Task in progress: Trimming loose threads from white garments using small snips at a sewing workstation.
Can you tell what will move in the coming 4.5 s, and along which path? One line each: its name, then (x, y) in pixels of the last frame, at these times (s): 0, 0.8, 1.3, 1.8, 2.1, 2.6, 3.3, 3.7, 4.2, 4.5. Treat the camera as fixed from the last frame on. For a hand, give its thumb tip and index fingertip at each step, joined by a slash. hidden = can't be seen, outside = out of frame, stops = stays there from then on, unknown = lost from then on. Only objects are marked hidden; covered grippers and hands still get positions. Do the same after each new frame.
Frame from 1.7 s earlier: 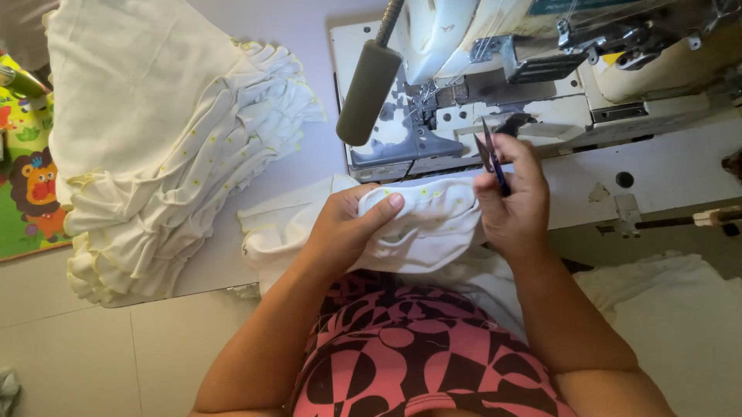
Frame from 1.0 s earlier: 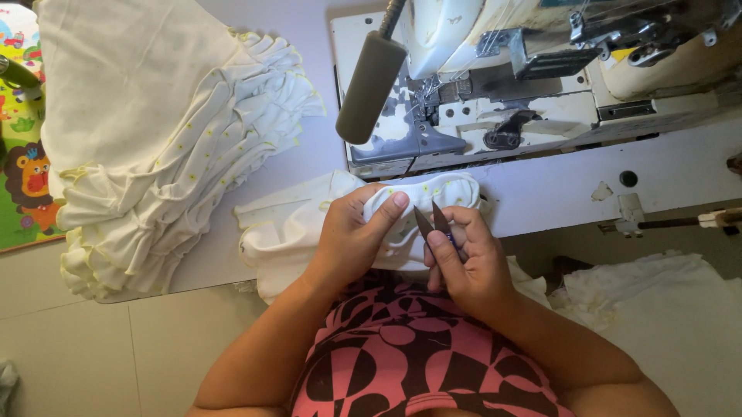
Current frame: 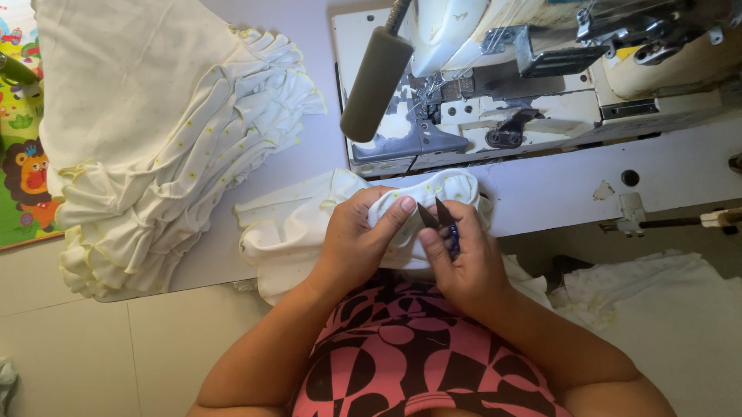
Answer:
blue-handled thread snips: (446, 227) (439, 224) (436, 217) (493, 196) (492, 204) (472, 242) (466, 239) (463, 237) (462, 229) (462, 230)
left hand: (410, 197)/(413, 198) (400, 200)/(409, 209) (401, 200)/(409, 206) (390, 202)/(402, 207) (437, 237)/(430, 218) (433, 218)/(433, 213) (430, 213)/(433, 207) (429, 214)/(432, 209) stops
right hand: (426, 230)/(435, 207) (426, 228)/(430, 214) (432, 225)/(432, 214) (453, 207)/(447, 208) (452, 208)/(447, 226) (455, 221)/(450, 246) (448, 231)/(440, 247) (446, 231)/(437, 241) (441, 224)/(444, 241) (442, 223)/(445, 242)

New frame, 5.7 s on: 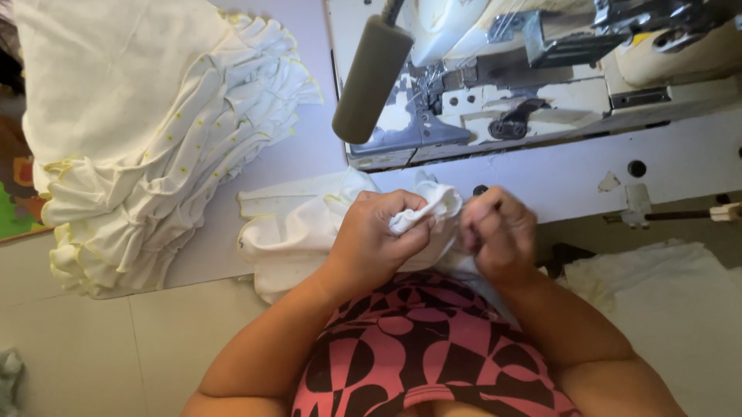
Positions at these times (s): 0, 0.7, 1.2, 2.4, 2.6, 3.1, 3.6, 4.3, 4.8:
blue-handled thread snips: (493, 213) (491, 230) (506, 226) (499, 241) (492, 246) (510, 239) (596, 182) (452, 277) (451, 274)
white garment with yellow dots: (388, 232) (392, 231) (393, 231) (400, 238) (400, 240) (401, 239) (396, 239) (391, 247) (390, 246)
left hand: (429, 220)/(425, 221) (438, 235)/(439, 231) (430, 229)/(429, 225) (426, 210)/(429, 233) (416, 208)/(426, 228) (438, 238)/(429, 244) (406, 230)/(396, 239) (422, 218)/(422, 219) (421, 215)/(421, 218)
right hand: (473, 202)/(466, 233) (465, 231)/(462, 246) (456, 229)/(458, 203) (459, 221)/(463, 224) (455, 230)/(470, 246) (478, 214)/(490, 231) (590, 155)/(594, 174) (445, 248)/(438, 251) (443, 244)/(435, 250)

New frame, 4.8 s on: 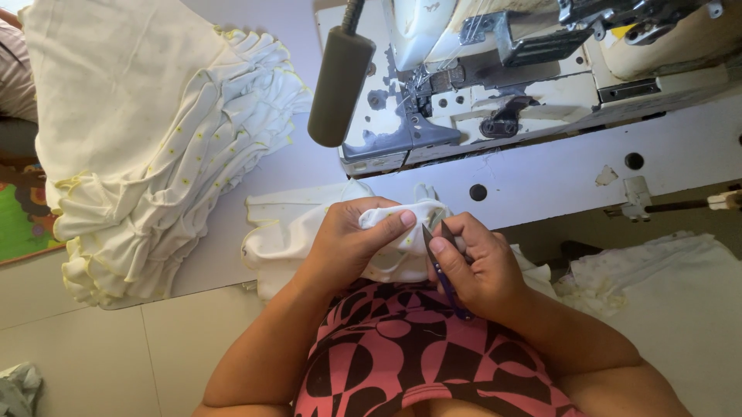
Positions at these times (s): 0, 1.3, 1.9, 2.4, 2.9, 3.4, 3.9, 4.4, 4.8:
blue-handled thread snips: (446, 271) (444, 266) (446, 256) (457, 226) (483, 242) (523, 208) (558, 177) (561, 168) (561, 168)
white garment with yellow dots: (385, 246) (384, 245) (385, 245) (386, 241) (390, 240) (392, 245) (400, 251) (374, 249) (319, 212)
left hand: (414, 214)/(415, 217) (414, 212)/(413, 215) (421, 228)/(417, 225) (428, 236)/(422, 233) (425, 239)/(424, 235) (418, 227)/(414, 232) (430, 243)/(428, 236) (349, 208)/(356, 213) (306, 78)/(314, 83)
right hand: (437, 242)/(430, 248) (439, 236)/(431, 240) (440, 234)/(434, 238) (440, 223)/(437, 238) (505, 223)/(490, 237) (538, 172)/(548, 158) (518, 190)/(529, 163) (440, 217)/(443, 222) (376, 179)/(373, 182)

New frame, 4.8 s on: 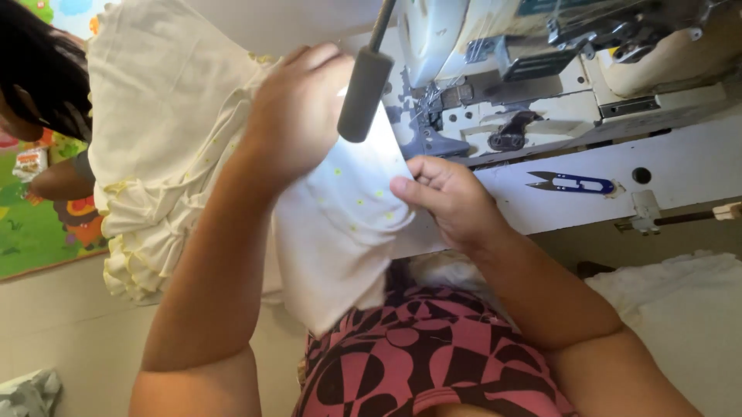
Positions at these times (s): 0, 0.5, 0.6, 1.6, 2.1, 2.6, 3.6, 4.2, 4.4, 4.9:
white garment with yellow dots: (342, 214) (368, 199) (366, 185) (377, 169) (381, 171) stops
left hand: (335, 96)/(342, 101) (392, 93)/(399, 76) (407, 63)/(420, 57) (383, 67)/(398, 64) (389, 61)/(408, 55) (388, 57)/(408, 55) (383, 65)/(406, 59) (388, 59)/(406, 53) (384, 58)/(404, 56) (384, 66)/(405, 54)
right hand: (394, 186)/(392, 189) (441, 182)/(445, 195) (438, 173)/(439, 185) (442, 162)/(445, 185) (443, 156)/(445, 180) (441, 157)/(439, 177) (440, 156)/(435, 172) stops

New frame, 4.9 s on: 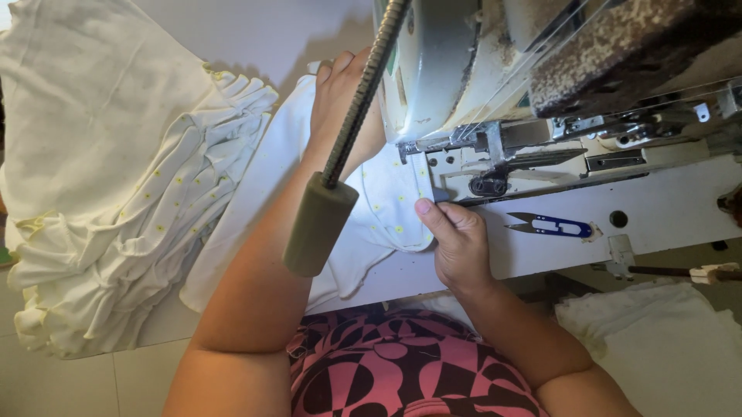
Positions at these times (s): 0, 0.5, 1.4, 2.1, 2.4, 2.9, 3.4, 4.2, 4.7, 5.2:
white garment with yellow dots: (357, 218) (357, 219) (313, 202) (324, 211) (334, 212) (328, 211) (323, 247) (306, 203) (304, 198) (302, 186)
left hand: (361, 101)/(385, 90) (362, 93)/(383, 96) (381, 215)/(376, 193) (377, 215)/(367, 214) (347, 196)/(344, 199) (349, 198)/(344, 199) (437, 319)/(423, 309) (379, 201)/(376, 161) (378, 191)/(368, 149) (376, 173)/(368, 129)
right hand: (422, 205)/(413, 217) (420, 205)/(414, 221) (426, 198)/(412, 211) (447, 219)/(443, 215) (461, 257)/(468, 264) (490, 361)/(499, 374) (441, 256)/(422, 251) (415, 270)/(415, 259) (420, 266)/(416, 256) (421, 248)/(415, 236)

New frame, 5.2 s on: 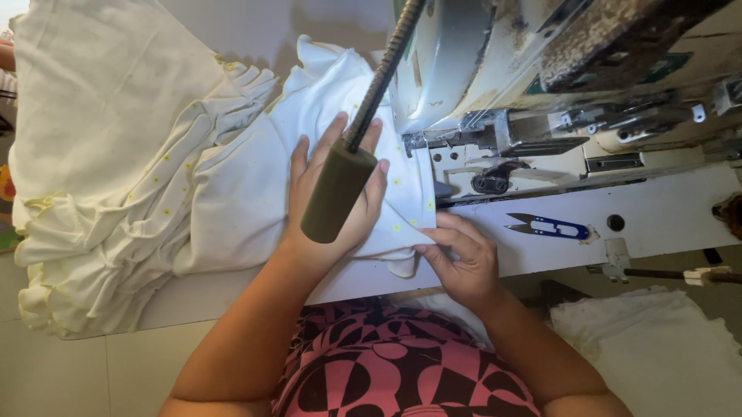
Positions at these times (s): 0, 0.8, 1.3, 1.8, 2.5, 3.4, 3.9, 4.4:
white garment with yellow dots: (307, 174) (305, 162) (314, 165) (339, 208) (310, 199) (304, 183) (302, 176) (312, 169)
left hand: (380, 164)/(373, 121) (378, 136)/(368, 97) (362, 116)/(343, 74) (367, 229)/(318, 169) (387, 194)/(374, 157) (397, 181)/(376, 137) (390, 160)/(374, 118) (360, 79)/(391, 91)
right hand: (420, 239)/(415, 228) (417, 218)/(418, 207) (418, 201)/(421, 182) (420, 266)/(409, 254) (421, 263)/(421, 256) (426, 246)/(426, 243) (425, 232)/(424, 227) (420, 234)/(424, 222)

